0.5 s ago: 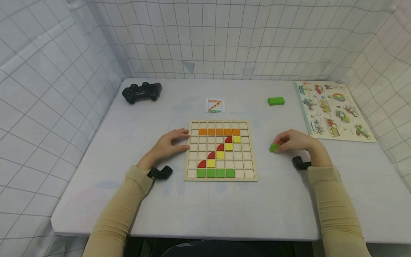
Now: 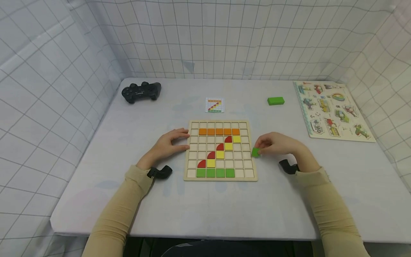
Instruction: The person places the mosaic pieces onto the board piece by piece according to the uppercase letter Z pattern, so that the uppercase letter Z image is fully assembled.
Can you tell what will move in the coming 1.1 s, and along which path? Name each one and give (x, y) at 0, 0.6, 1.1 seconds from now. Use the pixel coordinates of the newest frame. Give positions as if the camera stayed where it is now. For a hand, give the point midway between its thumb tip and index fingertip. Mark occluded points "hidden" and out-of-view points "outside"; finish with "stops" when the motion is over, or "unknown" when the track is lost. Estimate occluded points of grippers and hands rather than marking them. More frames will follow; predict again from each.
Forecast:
green square mosaic tile: (256, 153) (240, 169) hidden
right hand: (250, 152) (235, 167) unknown

